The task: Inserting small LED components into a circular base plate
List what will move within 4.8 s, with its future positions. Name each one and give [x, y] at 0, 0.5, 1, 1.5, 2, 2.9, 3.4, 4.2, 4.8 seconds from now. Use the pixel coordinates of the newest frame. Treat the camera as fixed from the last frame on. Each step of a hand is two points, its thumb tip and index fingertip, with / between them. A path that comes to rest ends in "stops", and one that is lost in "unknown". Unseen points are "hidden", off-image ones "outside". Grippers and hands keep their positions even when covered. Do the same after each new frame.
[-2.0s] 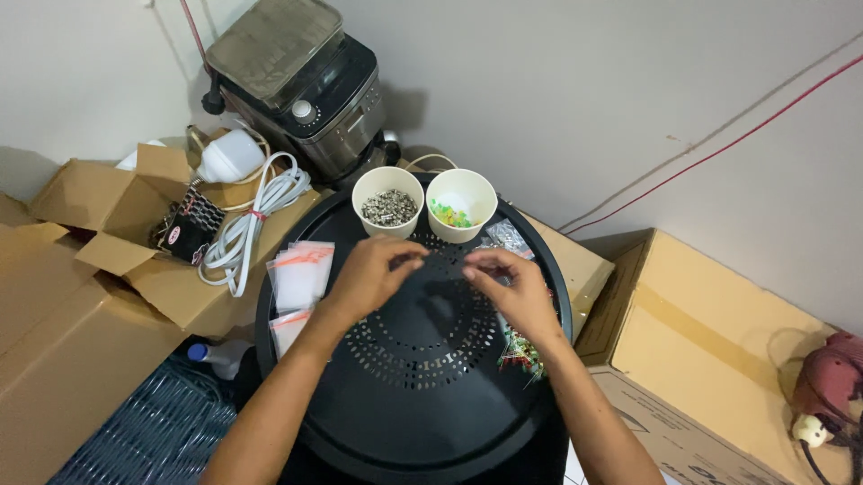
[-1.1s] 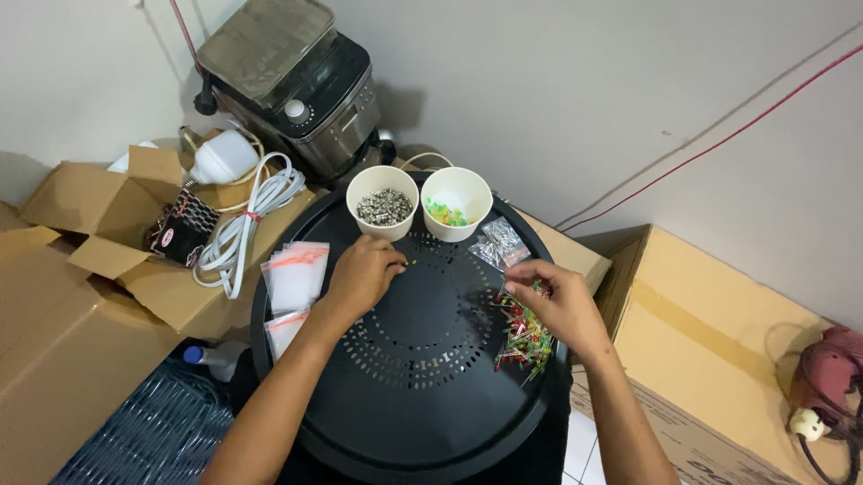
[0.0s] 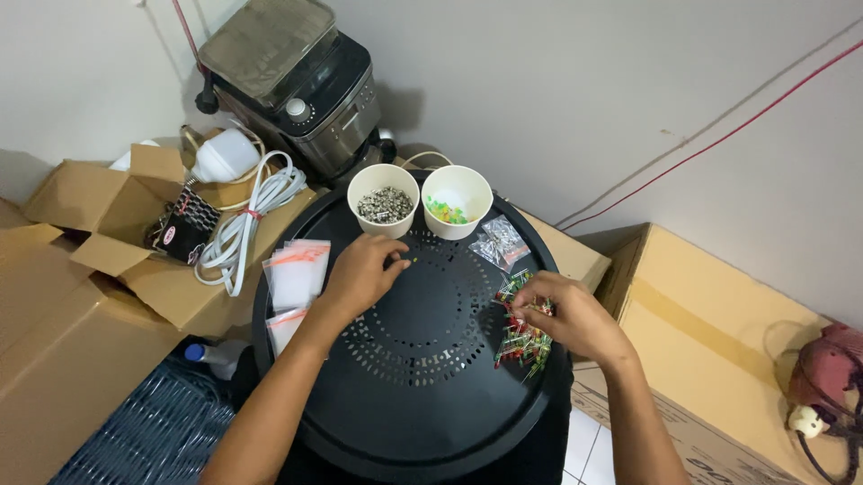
small yellow LED: [512, 311] [432, 261] [419, 256] stops
left hand: [403, 263]/[407, 252] [398, 270]/[403, 256] [399, 264]/[403, 253] [401, 264]/[403, 254] [399, 266]/[403, 256] [400, 264]/[403, 250] [511, 354]/[513, 346] [513, 348]/[520, 336] [502, 345]/[509, 337]
right hand: [516, 317]/[512, 308] [434, 268]/[431, 260] [426, 258]/[417, 252] [445, 258]/[433, 252] [524, 275]/[517, 274] [544, 304]/[534, 300] [537, 334]/[537, 331] [539, 348]/[542, 350] [527, 348]/[532, 347]

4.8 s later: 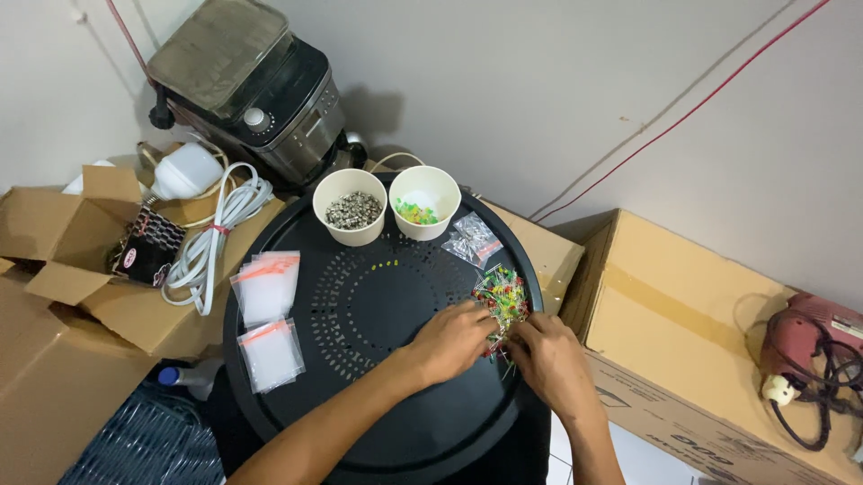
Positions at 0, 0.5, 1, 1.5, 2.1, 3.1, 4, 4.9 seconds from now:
small yellow LED: hidden [501, 334] [464, 279] [408, 259] [403, 260] [398, 259] [399, 261] [407, 265]
left hand: [486, 341]/[491, 333] [491, 337]/[492, 335] [441, 289]/[440, 279] [393, 273]/[393, 266] [376, 270]/[378, 257] [382, 264]/[383, 263] [384, 262]/[384, 262] [392, 273]/[394, 263]
right hand: [510, 342]/[515, 341] [504, 342]/[506, 336] [473, 289]/[477, 281] [420, 263]/[417, 261] [411, 263]/[409, 259] [405, 264]/[403, 261] [406, 268]/[407, 265] [488, 299]/[483, 293]

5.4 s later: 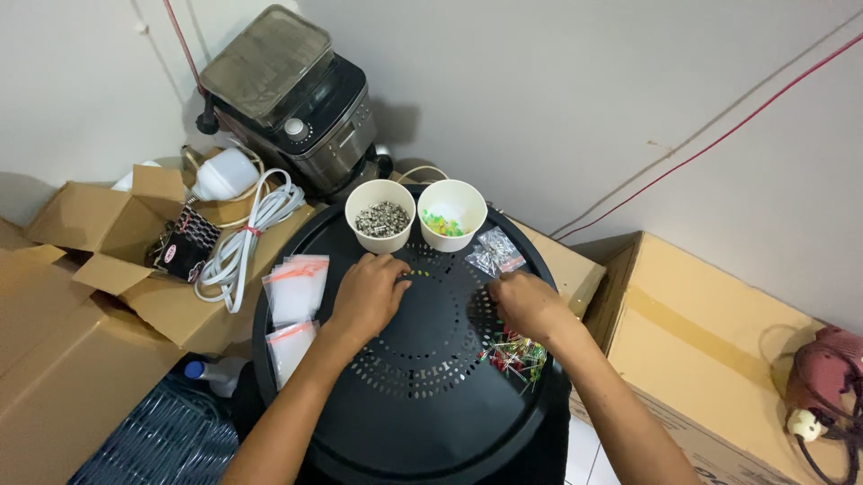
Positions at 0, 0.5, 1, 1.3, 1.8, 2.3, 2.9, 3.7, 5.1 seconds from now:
small yellow LED: hidden hidden [492, 287] [486, 287] [465, 274] [450, 265] [432, 268] [433, 277] [433, 277]
left hand: [405, 282]/[407, 272] [407, 285]/[409, 273] [407, 288]/[409, 275] [422, 295]/[426, 281] [423, 297]/[429, 283] [412, 292]/[416, 281] [396, 287]/[400, 277] [404, 289]/[406, 278] [412, 294]/[415, 283]
right hand: [502, 310]/[501, 305] [501, 306]/[500, 302] [506, 299]/[499, 290] [500, 292]/[494, 283] [516, 301]/[509, 299] [457, 275]/[455, 272] [440, 276]/[439, 267] [476, 273]/[469, 268] [507, 314]/[517, 314]

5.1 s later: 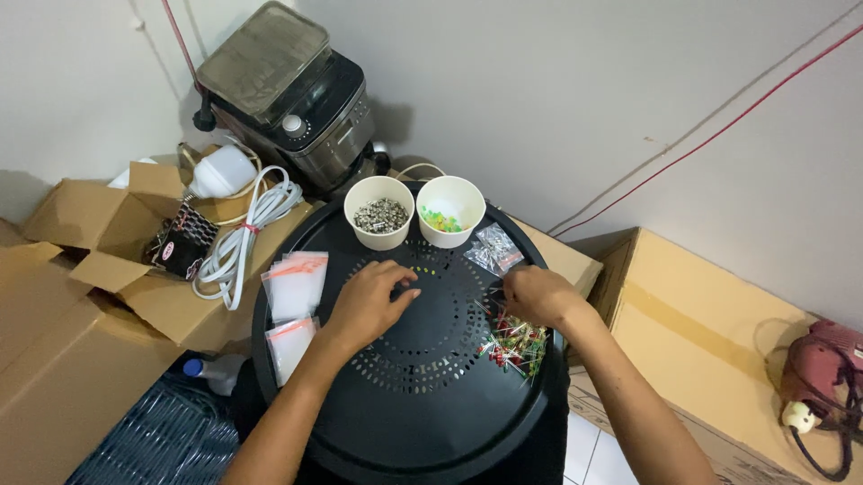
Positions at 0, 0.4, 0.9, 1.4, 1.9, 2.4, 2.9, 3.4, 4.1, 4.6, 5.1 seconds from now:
small yellow LED: hidden [496, 274] [408, 275] [393, 270] [392, 271] hidden hidden hidden hidden hidden hidden
small yellow LED: hidden hidden hidden hidden hidden hidden [501, 273] [454, 273] [440, 276] stops
left hand: [412, 290]/[414, 278] [416, 292]/[421, 279] [412, 283]/[411, 275] [389, 272]/[392, 266] [392, 276]/[397, 264] [404, 280]/[406, 268] [404, 282]/[406, 268] [400, 281]/[402, 267] [393, 282]/[394, 269] [399, 283]/[400, 270] [424, 295]/[429, 280]
right hand: [506, 310]/[516, 309] [502, 283]/[496, 276] [409, 283]/[406, 273] [443, 283]/[438, 264] [472, 278]/[467, 260] [510, 285]/[502, 284] [505, 284]/[506, 284] [458, 278]/[456, 277] [499, 270]/[494, 269] [526, 279]/[523, 278] [515, 271]/[506, 268]

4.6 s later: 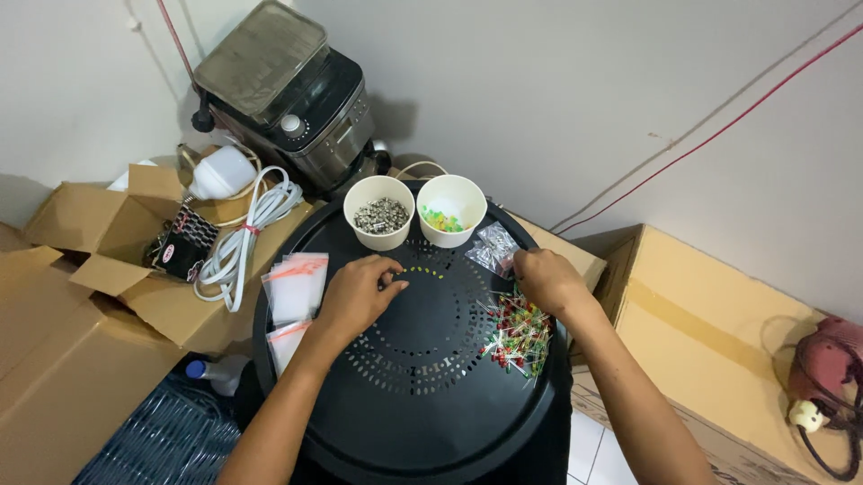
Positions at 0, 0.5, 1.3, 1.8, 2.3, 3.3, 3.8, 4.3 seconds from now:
small yellow LED: hidden hidden hidden [495, 279] [458, 283] [389, 276] [388, 276] hidden
small yellow LED: hidden [504, 268] [508, 275] [509, 276] [520, 261] [449, 274] [445, 279] [440, 280]
left hand: [399, 284]/[400, 270] [424, 296]/[428, 281] [475, 298]/[473, 288] [493, 286]/[484, 278] [448, 290]/[451, 288] [380, 281]/[384, 285] [383, 283]/[384, 273] [391, 277]/[392, 269]
right hand: [528, 277]/[524, 277] [516, 271]/[506, 267] [514, 288]/[521, 289] [513, 274]/[517, 274] [522, 270]/[518, 256] [451, 278]/[447, 269] [450, 283]/[447, 275] [444, 285]/[439, 271]

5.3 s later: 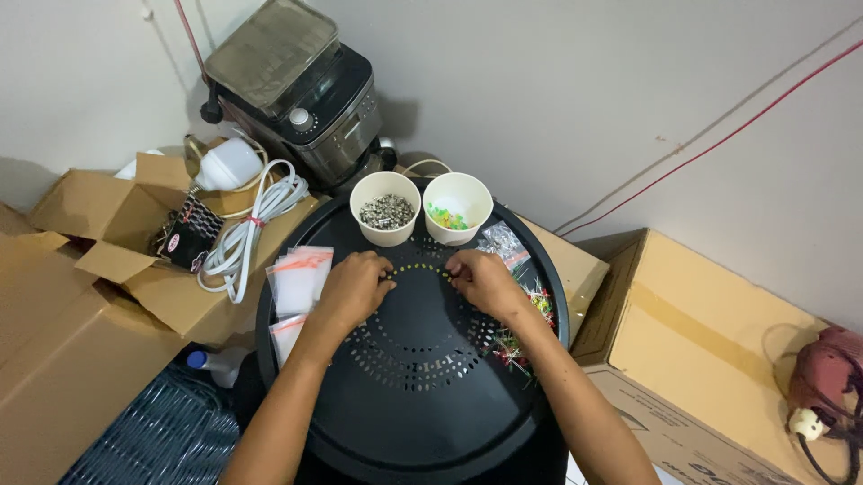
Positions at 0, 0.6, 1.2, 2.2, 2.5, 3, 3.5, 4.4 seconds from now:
small red LED: hidden hidden hidden [494, 309] [483, 305] [477, 289] [478, 289] [462, 279]
left hand: [387, 282]/[390, 269] [390, 289]/[391, 268] [398, 289]/[399, 275] [398, 288]/[399, 276] [398, 287]/[399, 276] [441, 322]/[440, 317] [487, 364]/[481, 348] [477, 358]/[476, 349]
right hand: [456, 283]/[451, 270] [458, 289]/[449, 272] [500, 321]/[500, 313] [499, 324]/[504, 319] [489, 315]/[491, 309] [489, 286]/[483, 280] [484, 284]/[482, 280] [473, 281]/[464, 281]

